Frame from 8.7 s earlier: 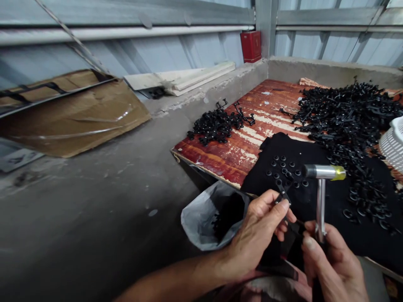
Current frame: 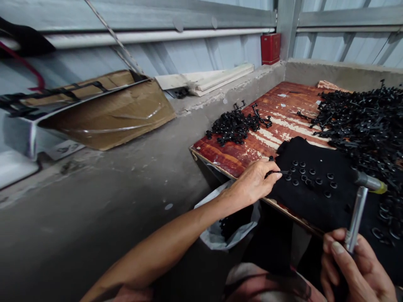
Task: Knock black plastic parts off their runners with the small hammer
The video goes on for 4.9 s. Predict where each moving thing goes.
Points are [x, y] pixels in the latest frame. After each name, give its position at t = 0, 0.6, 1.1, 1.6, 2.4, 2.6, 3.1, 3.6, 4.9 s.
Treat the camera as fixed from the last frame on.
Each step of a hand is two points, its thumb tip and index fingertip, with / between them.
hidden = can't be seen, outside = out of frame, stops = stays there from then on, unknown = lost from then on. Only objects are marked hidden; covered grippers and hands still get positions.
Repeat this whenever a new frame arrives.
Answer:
small hammer with yellow and black head: hidden hidden [325, 199] [325, 193] [325, 195] [324, 195] [329, 191] [313, 190] outside
left hand: [278, 174]/[280, 179] [278, 175]/[280, 178] [279, 174]/[279, 180] [278, 172]/[279, 178] [279, 175]/[279, 183] [279, 176]/[279, 185] [280, 176]/[281, 180] [280, 176]/[281, 182] [248, 115]/[246, 103]

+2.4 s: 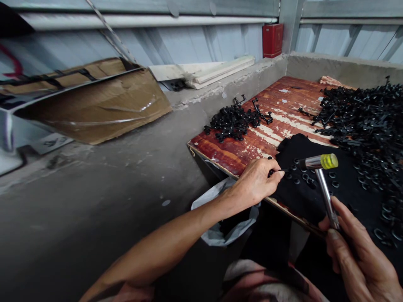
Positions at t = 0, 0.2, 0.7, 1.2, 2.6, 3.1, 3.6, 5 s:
small hammer with yellow and black head: [326, 195] [325, 195] [332, 191] [315, 189] outside outside outside [391, 239]
black plastic runner with parts: hidden hidden hidden hidden hidden hidden [386, 152] [291, 225]
left hand: [280, 173]/[280, 182] [280, 174]/[279, 183] [280, 174]/[281, 179] [281, 175]/[281, 180] [248, 110]/[246, 97] [356, 153]/[362, 155] [395, 162]/[377, 153] [307, 209]/[308, 224]
right hand: [332, 234]/[333, 205] [332, 233]/[332, 204] [339, 236]/[335, 201] [337, 235]/[328, 197] outside outside outside [352, 241]/[342, 228]

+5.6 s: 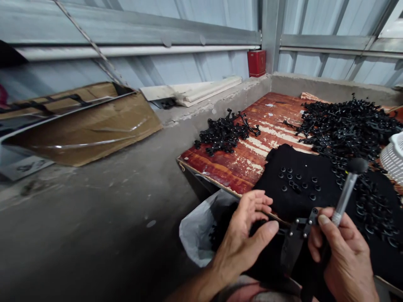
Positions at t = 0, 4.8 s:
small hammer with yellow and black head: [341, 206] [325, 193]
black plastic runner with parts: [297, 231] [272, 181]
left hand: [275, 223]/[269, 197] [279, 185]/[272, 182]
right hand: [319, 213]/[318, 214] [340, 236]/[326, 203]

